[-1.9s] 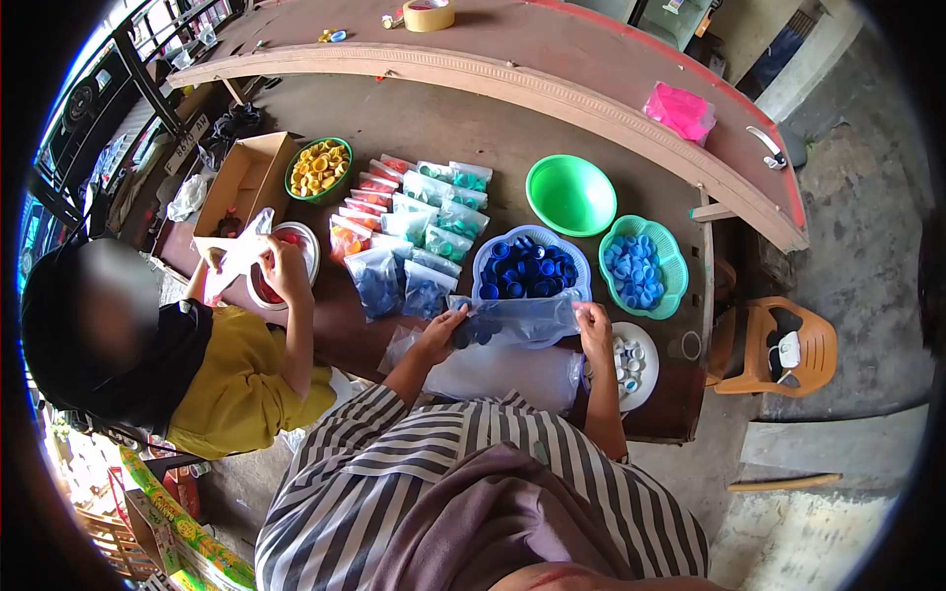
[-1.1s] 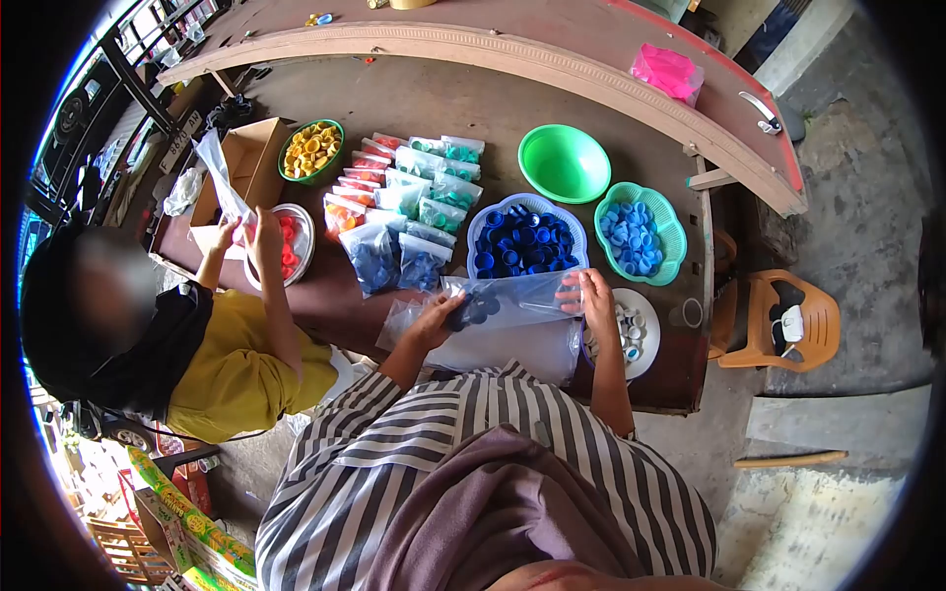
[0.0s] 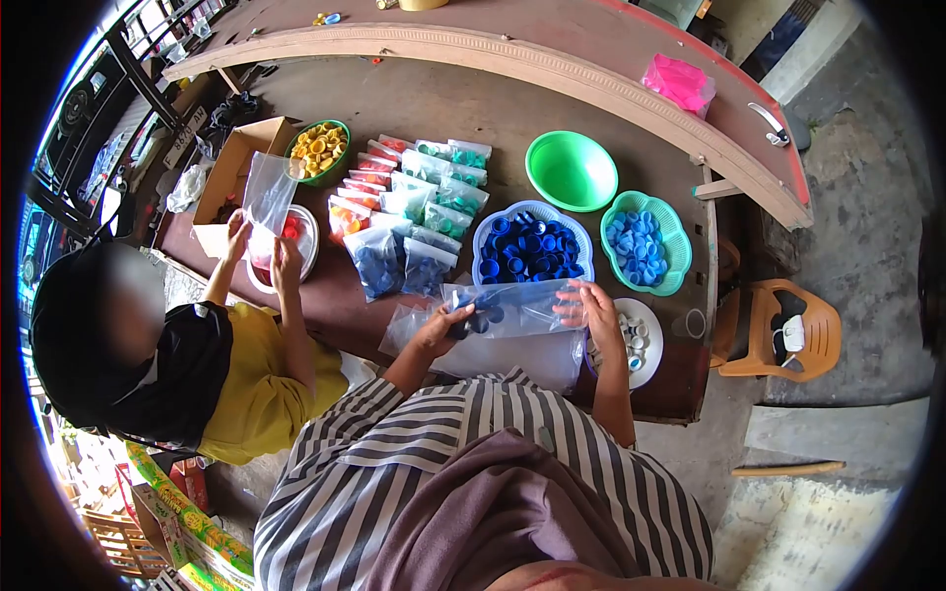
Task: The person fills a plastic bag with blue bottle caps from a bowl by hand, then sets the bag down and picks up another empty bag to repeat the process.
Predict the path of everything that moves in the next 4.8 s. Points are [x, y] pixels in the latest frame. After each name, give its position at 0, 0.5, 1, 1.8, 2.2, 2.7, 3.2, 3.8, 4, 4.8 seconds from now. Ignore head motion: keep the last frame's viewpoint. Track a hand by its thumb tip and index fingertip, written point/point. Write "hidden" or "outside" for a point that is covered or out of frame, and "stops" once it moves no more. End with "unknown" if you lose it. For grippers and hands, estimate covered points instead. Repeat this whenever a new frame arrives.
clear plastic bag with blue caps: [511, 309] [514, 302] [516, 302] [516, 303] [519, 299] [523, 298] [524, 283] [531, 287] [531, 285] [525, 295]
left hand: [474, 311]/[483, 302] [473, 305]/[482, 295] [466, 306]/[479, 302] [468, 306]/[474, 302] [468, 304]/[478, 295] [474, 300]/[488, 297] [476, 318]/[480, 313] [491, 334]/[491, 332] [496, 335]/[500, 332] [499, 330]/[500, 327]
right hand: [583, 287]/[569, 282] [588, 281]/[573, 277] [592, 281]/[578, 276] [592, 280]/[576, 276] [593, 279]/[578, 272] [602, 279]/[588, 271] [585, 264]/[595, 250] [514, 339]/[518, 341] stops

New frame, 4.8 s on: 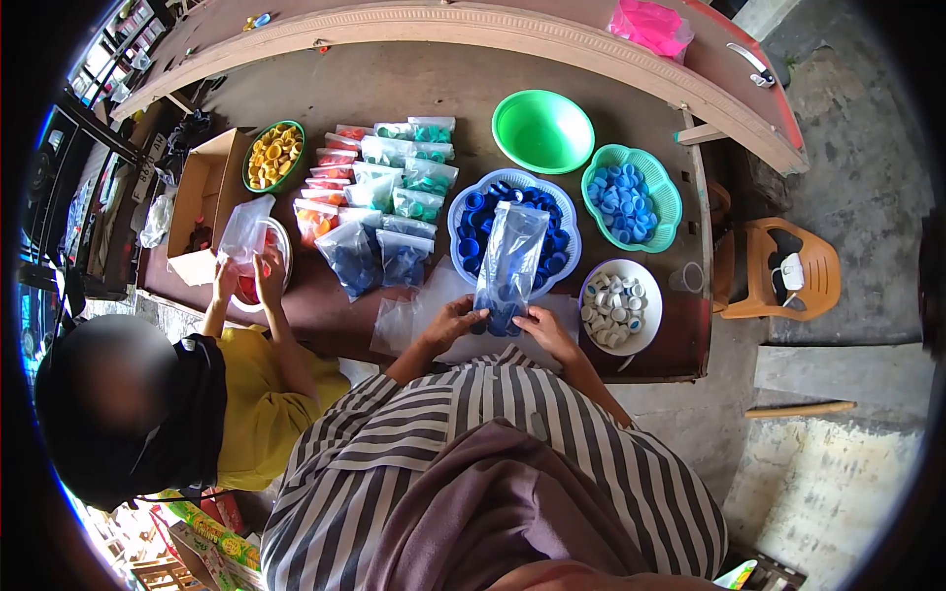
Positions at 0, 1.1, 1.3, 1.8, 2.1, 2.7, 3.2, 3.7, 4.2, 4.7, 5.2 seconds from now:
clear plastic bag with blue caps: [510, 270] [517, 274] [516, 270] [520, 250] [519, 251] [525, 256] [498, 251] [450, 274] [472, 279] [456, 267] [462, 250]
left hand: [488, 313]/[489, 309] [489, 312]/[492, 311] [495, 305]/[500, 302] [501, 304]/[505, 274] [496, 307]/[500, 285] [489, 287]/[496, 279] [467, 310]/[471, 293] [450, 262]/[434, 238] [459, 272]/[456, 237] [430, 266]/[448, 244] [438, 258]/[450, 223]
right hand: [513, 320]/[515, 320] [518, 311]/[512, 298] [523, 294]/[521, 288] [530, 269]/[529, 261] [542, 256]/[537, 253] [545, 262]/[549, 232] [548, 249]/[542, 234] [468, 299]/[465, 283] [492, 271]/[501, 262] [533, 228]/[533, 227] [499, 216]/[504, 210]

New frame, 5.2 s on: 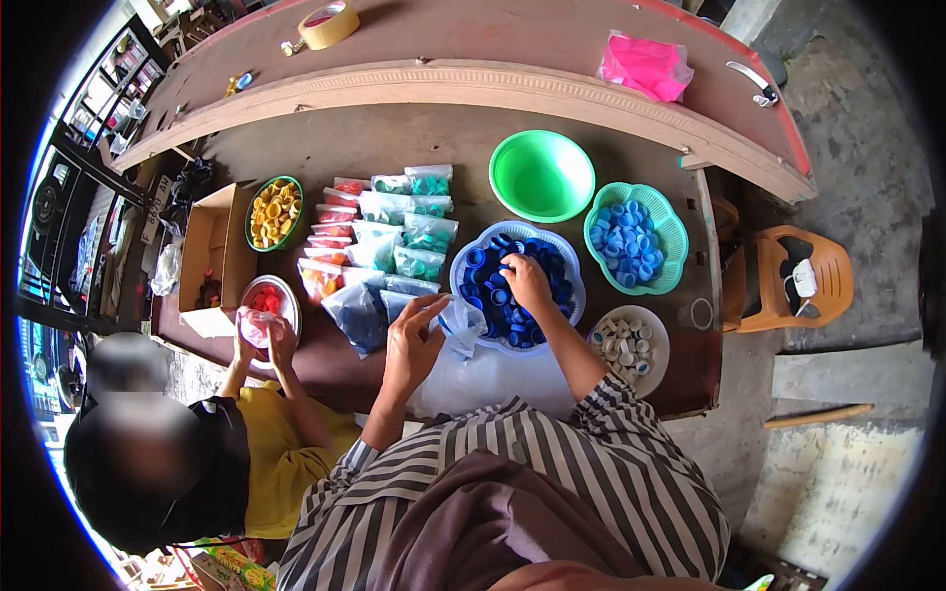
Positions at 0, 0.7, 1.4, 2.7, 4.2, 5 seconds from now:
clear plastic bag with blue caps: [461, 324] [472, 335] [436, 357] [455, 326] [488, 313] [496, 335]
dark blue bottle cap: [504, 267] [470, 313] hidden hidden hidden hidden
left hand: [438, 332]/[448, 297] [451, 334]/[463, 298] [417, 358]/[422, 321] [434, 328]/[445, 294] [491, 393]/[491, 354] [480, 388]/[484, 369]
right hand: [501, 270]/[505, 264] [480, 325]/[483, 311] [490, 287]/[496, 285] [487, 298]/[493, 284] [505, 368]/[504, 324] [517, 352]/[512, 343]

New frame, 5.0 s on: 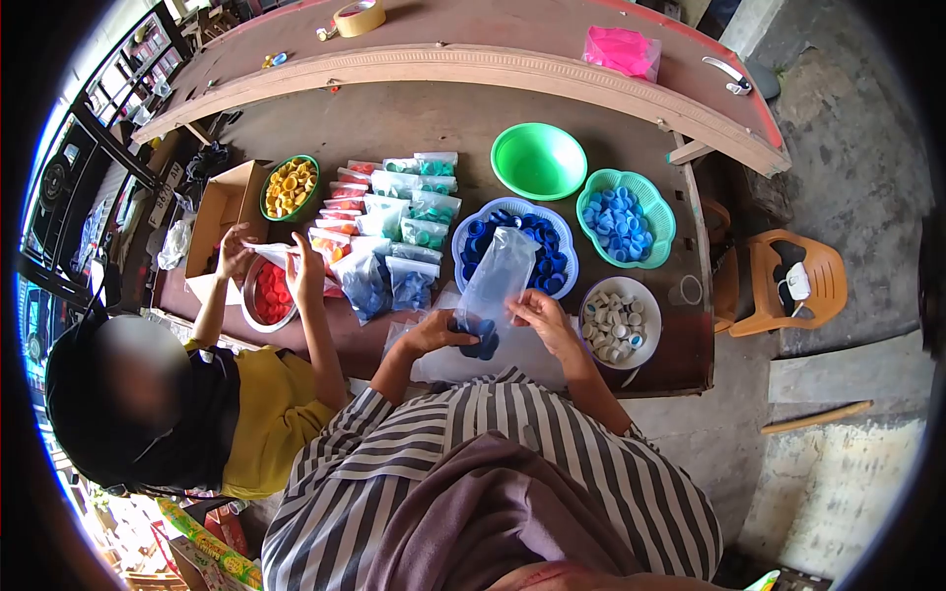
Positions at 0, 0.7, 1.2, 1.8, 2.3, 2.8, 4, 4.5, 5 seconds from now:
clear plastic bag with blue caps: [494, 290] [478, 291] [478, 281] [478, 283] [470, 283] [479, 276] [517, 287] [515, 290] [512, 271]
dark blue bottle cap: hidden hidden [528, 234] [489, 245] hidden hidden hidden hidden hidden
left hand: [477, 339]/[481, 323] [496, 257]/[486, 231] [482, 263]/[469, 268] [469, 266]/[477, 242] [458, 270]/[465, 238] [465, 284]/[435, 213] [480, 328]/[481, 314] [479, 326]/[482, 320] [484, 329]/[498, 298]
right hand: [513, 307]/[508, 300] [500, 320]/[491, 300] [533, 240]/[538, 232] [495, 258]/[498, 241] [486, 291]/[489, 277] [501, 278]/[500, 269] [563, 255]/[571, 237] [603, 201]/[604, 202] [539, 258]/[529, 245]

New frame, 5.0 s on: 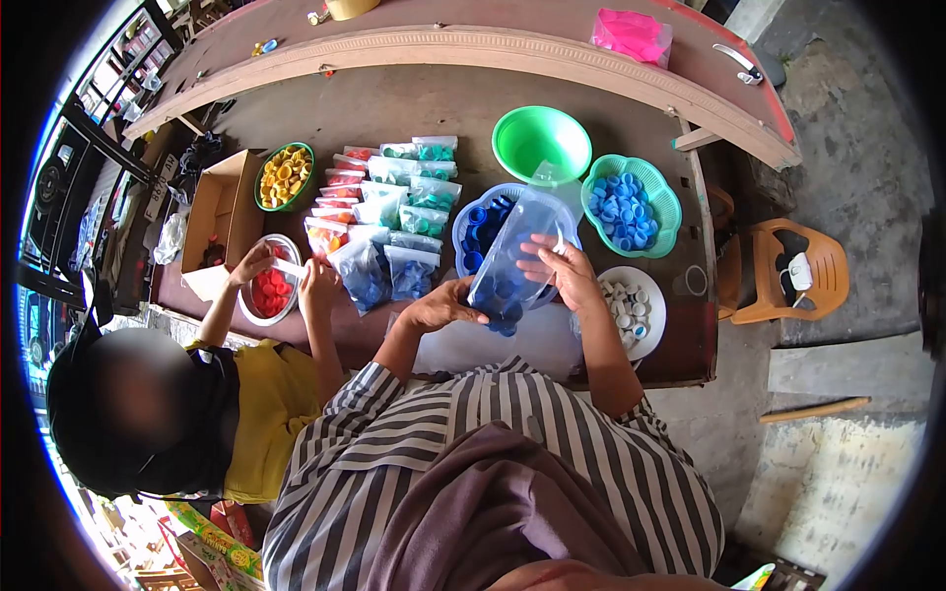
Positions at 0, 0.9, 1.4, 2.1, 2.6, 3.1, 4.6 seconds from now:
clear plastic bag with blue caps: [516, 263] [478, 280] [472, 287] [477, 281] [472, 278] [480, 283] [499, 282]
dark blue bottle cap: hidden hidden hidden [530, 240] [489, 250] hidden hidden
left hand: [487, 323]/[501, 290] [445, 302]/[441, 283] [460, 276]/[461, 246] [460, 271]/[472, 254] [455, 264]/[470, 242] [458, 275]/[464, 244] [480, 332]/[474, 326]
right hand: [543, 249]/[533, 236] [487, 303]/[481, 287] [494, 305]/[487, 295] [528, 249]/[535, 231] [481, 285]/[486, 271] [484, 300]/[495, 255] [526, 326]/[524, 320]

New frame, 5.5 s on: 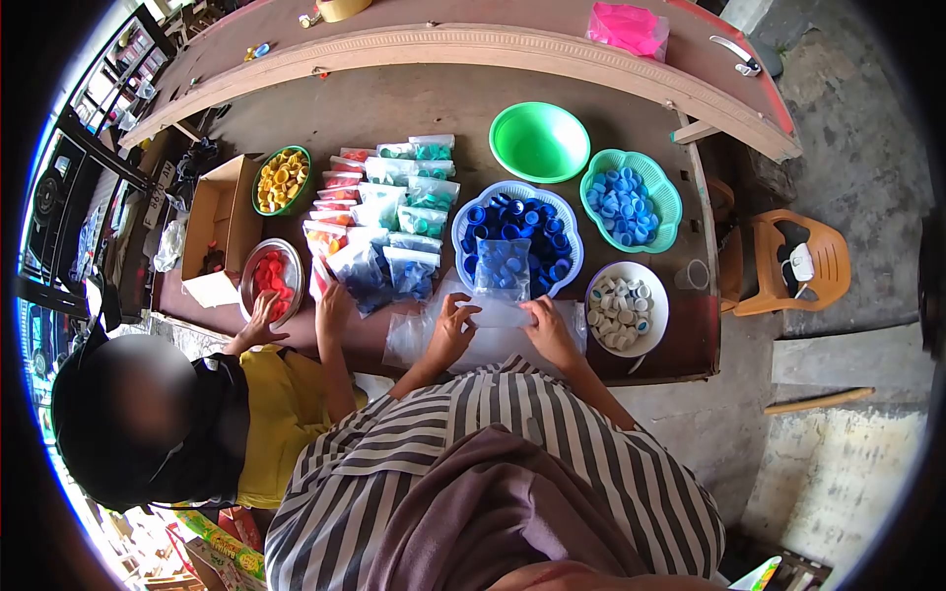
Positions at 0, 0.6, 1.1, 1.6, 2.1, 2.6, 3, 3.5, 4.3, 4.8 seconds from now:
clear plastic bag with blue caps: [501, 278] [504, 270] [504, 264] [506, 267] [507, 251] [504, 275] [510, 231] [479, 256] [488, 307] [488, 323]
left hand: [477, 328]/[477, 311] [481, 284]/[474, 291] [480, 293]/[481, 281] [491, 296]/[490, 278] [482, 263]/[476, 276] [479, 289]/[475, 291] [485, 232]/[478, 221] [442, 257]/[444, 249] [494, 304]/[474, 282] [493, 283]/[492, 280]
right hand: [518, 325]/[523, 310] [527, 288]/[537, 297] [523, 306]/[527, 285] [521, 300]/[525, 282] [524, 267]/[542, 238] [525, 300]/[530, 278] [540, 251]/[539, 228] [534, 252]/[523, 241] [542, 278]/[547, 272] [541, 281]/[544, 268]

